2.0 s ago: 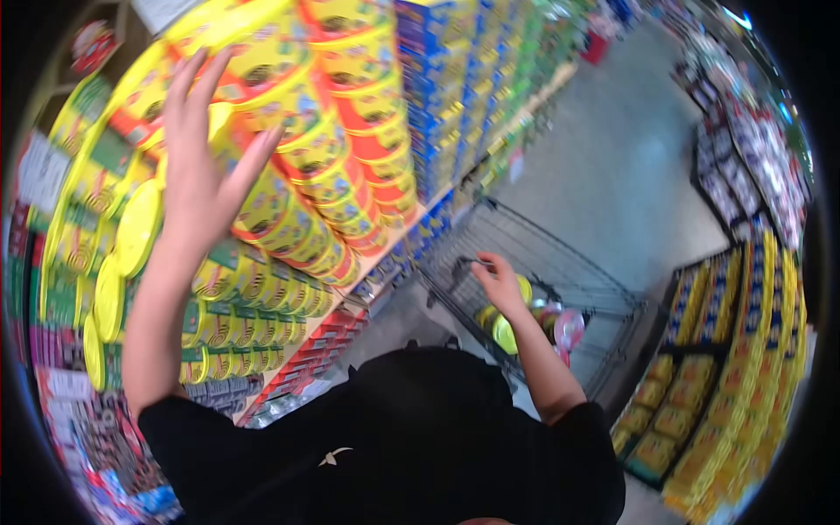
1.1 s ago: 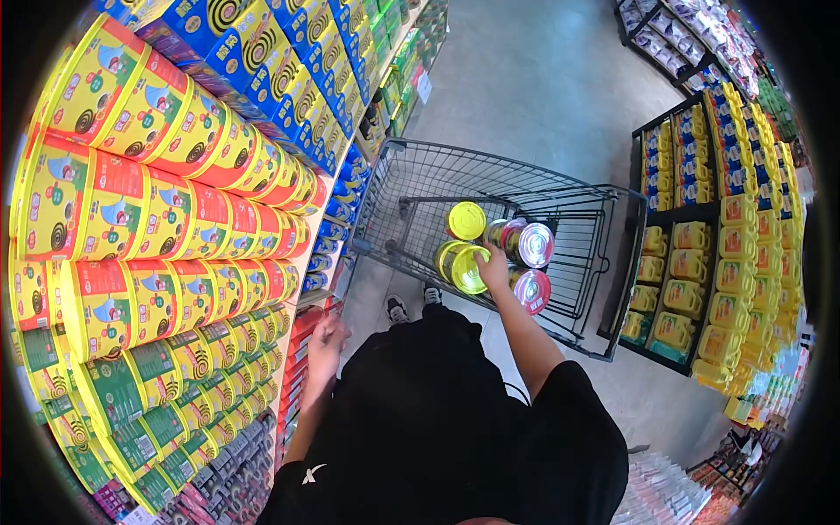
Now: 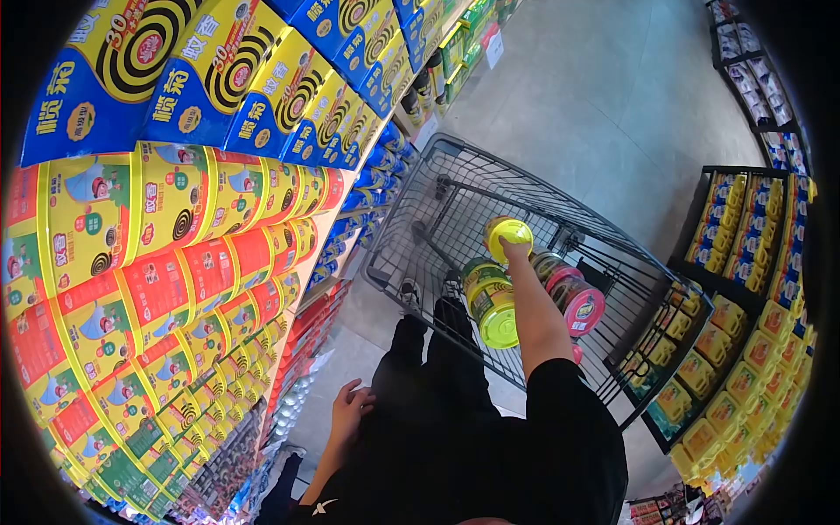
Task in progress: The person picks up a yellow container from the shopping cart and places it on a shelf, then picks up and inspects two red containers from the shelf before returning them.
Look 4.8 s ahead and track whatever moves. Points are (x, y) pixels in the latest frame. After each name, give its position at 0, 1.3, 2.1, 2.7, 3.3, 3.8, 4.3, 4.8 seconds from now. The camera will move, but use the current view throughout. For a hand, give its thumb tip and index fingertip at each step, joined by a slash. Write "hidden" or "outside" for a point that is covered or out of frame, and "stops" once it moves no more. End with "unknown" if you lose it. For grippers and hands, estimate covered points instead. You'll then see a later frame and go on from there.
red and yellow tub with yellow lid: (508, 238) (496, 221) (393, 423) (282, 394) (295, 475) (109, 470) hidden (32, 352)
left hand: (364, 390)/(361, 381) (374, 388)/(361, 380) (345, 478)/(305, 387) (251, 476)/(214, 418) outside unknown
right hand: (495, 237)/(518, 232) (508, 217)/(513, 217) (401, 464)/(370, 375) (300, 465)/(301, 408) outside/(267, 489) unknown

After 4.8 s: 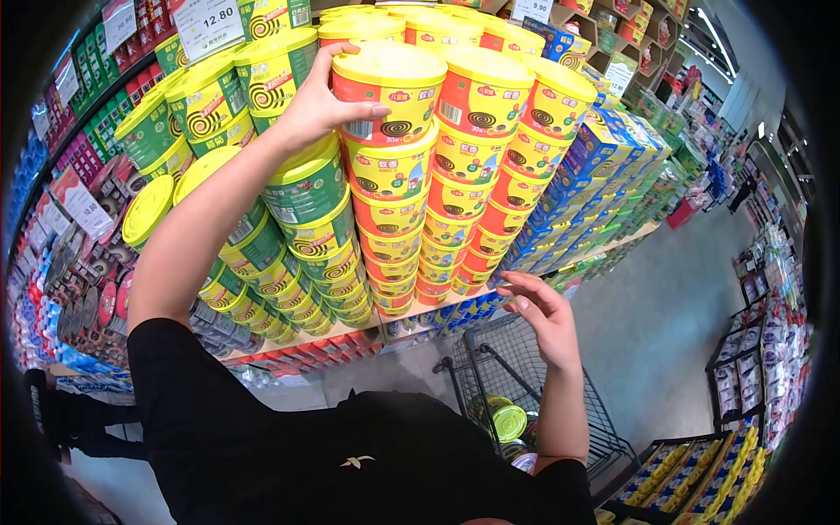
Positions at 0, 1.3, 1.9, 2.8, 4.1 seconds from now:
green and yellow tub with yellow lid: (508, 421) (508, 421) (508, 421) (438, 466) (417, 452)
black wire shopping cart: (525, 391) (532, 419) (513, 442) (474, 449) (453, 456)
left hand: (383, 108)/(362, 50) (432, 380)/(448, 365) (429, 428)/(447, 411) (387, 458)/(398, 438) (412, 449)/(409, 441)
right hand: (518, 300)/(511, 276) (476, 415)/(481, 421) (438, 451)/(452, 441) (444, 461)/(460, 450) (425, 449)/(433, 445)

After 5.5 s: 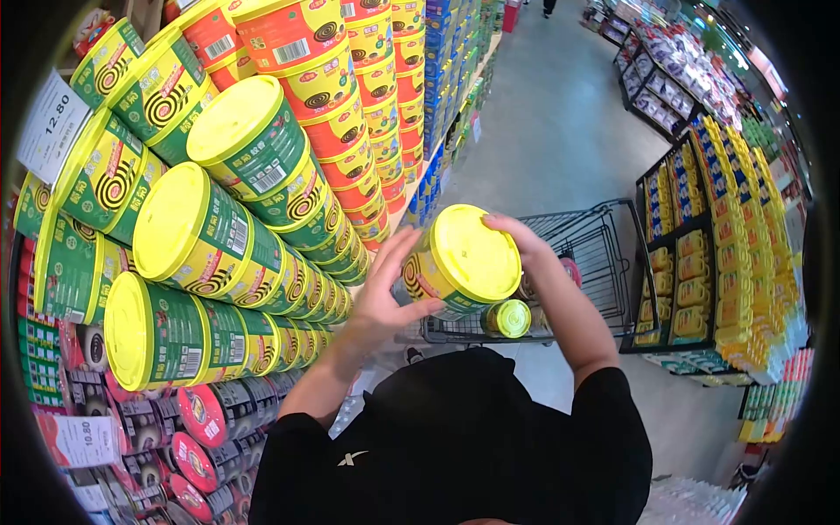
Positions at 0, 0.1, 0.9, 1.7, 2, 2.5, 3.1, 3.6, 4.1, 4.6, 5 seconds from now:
green and yellow tub with yellow lid: (459, 262) (456, 267) (401, 201) (231, 135) (199, 92) (206, 93) (210, 93) stops
left hand: (439, 305)/(414, 234) (437, 313)/(416, 227) (437, 252)/(331, 182) (233, 171)/(145, 110) (195, 110)/(142, 76) (202, 118)/(162, 75) (199, 119)/(147, 82) (419, 307)/(411, 302) (433, 333)/(422, 331) (499, 317)/(486, 311) (513, 319)/(497, 308)
right hand: (484, 215)/(459, 225) (471, 218)/(448, 228) (434, 243)/(453, 159) (278, 40)/(259, 29) (223, 21)/(231, 2) (220, 41)/(233, 13) (239, 51)/(251, 19) (452, 256)/(458, 258) (514, 318)/(528, 312) (515, 316)/(522, 308) (519, 313)/(521, 309)

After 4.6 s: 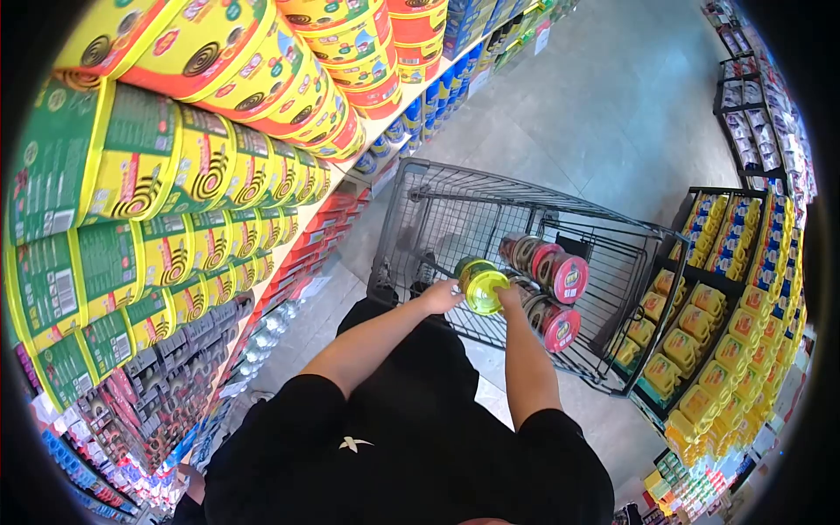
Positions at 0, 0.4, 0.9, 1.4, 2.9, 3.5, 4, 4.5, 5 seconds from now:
green and yellow tub with yellow lid: (484, 289) (486, 288) (497, 257) (460, 271) (323, 284) (297, 316) (264, 425) hidden hidden
black wire shopping cart: (522, 262) (522, 262) (522, 262) (522, 262) (534, 252) (513, 238) stops
left hand: (464, 298)/(455, 280) (483, 301)/(472, 274) (485, 293)/(474, 258) (431, 248)/(416, 202) (267, 277)/(309, 248) (231, 307)/(281, 263) (261, 493)/(119, 295) unknown
right hand: (491, 287)/(504, 279) (494, 293)/(500, 285) (528, 257)/(528, 242) (519, 295)/(530, 259) (484, 329)/(504, 325) (353, 330)/(391, 225) (371, 335)/(316, 229) unknown

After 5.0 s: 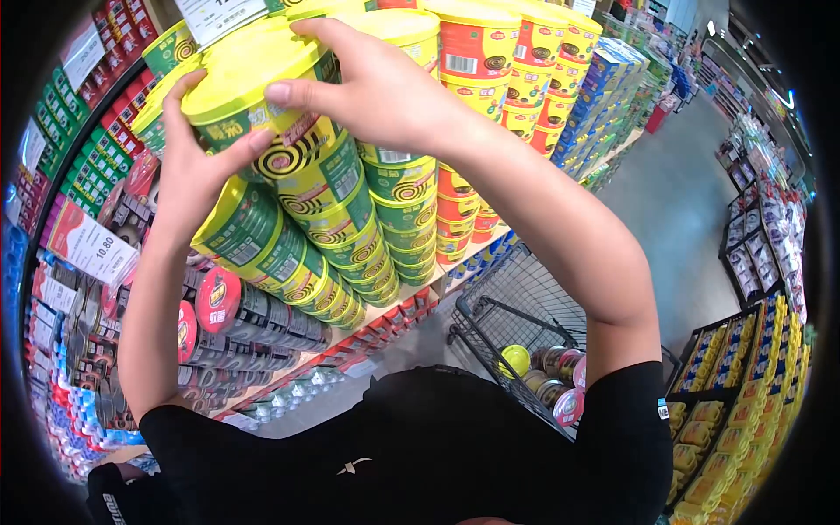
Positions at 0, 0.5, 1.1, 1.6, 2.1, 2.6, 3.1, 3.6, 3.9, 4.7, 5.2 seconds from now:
green and yellow tub with yellow lid: (266, 102) (269, 109) (276, 110) (277, 110) (291, 98) stops
green and yellow tub with yellow lid: (514, 361) (514, 361) (514, 361) (514, 361) (514, 361) (514, 361) (511, 359) (511, 360) (511, 358) (556, 301) (560, 277)
left hand: (266, 131)/(215, 74) (265, 131)/(228, 82) (272, 130)/(234, 79) (273, 132)/(231, 77) (389, 307)/(387, 286) (479, 357)/(489, 327) (518, 350)/(511, 336) (516, 344)/(502, 349) (512, 342)/(499, 351) (545, 282)/(531, 288) (552, 257)/(541, 255)
right hand: (275, 99)/(312, 27) (274, 101)/(296, 44) (280, 99)/(305, 58) (296, 109)/(319, 65) (500, 336)/(507, 336) (510, 388)/(521, 375) (516, 361)/(526, 363) (519, 363)/(525, 362) (522, 358)/(523, 356) (551, 321)/(581, 300) (583, 282)/(576, 274)

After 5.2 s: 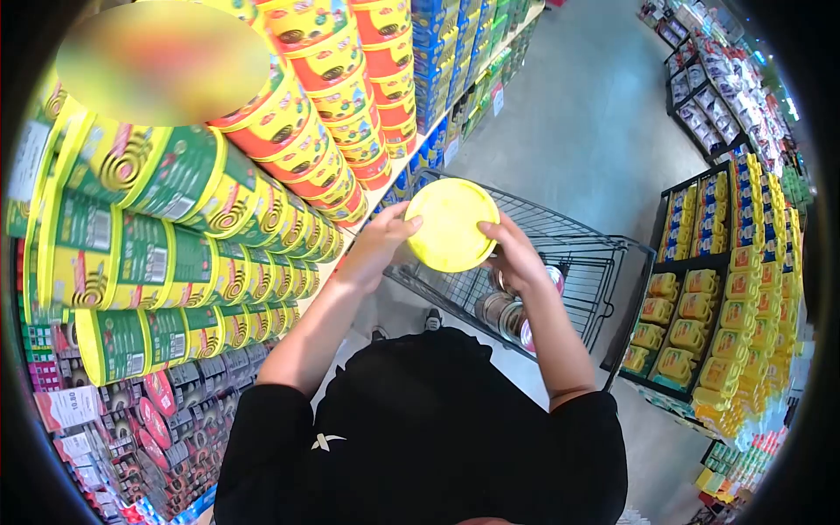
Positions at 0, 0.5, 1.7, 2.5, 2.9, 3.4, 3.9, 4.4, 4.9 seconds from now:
green and yellow tub with yellow lid: (450, 226) (346, 289) (52, 388) (62, 361) (62, 359) (63, 358) stops
left hand: (420, 216)/(416, 209) (300, 365)/(281, 242) unknown
right hand: (483, 224)/(477, 209) (391, 243)/(369, 246) unknown

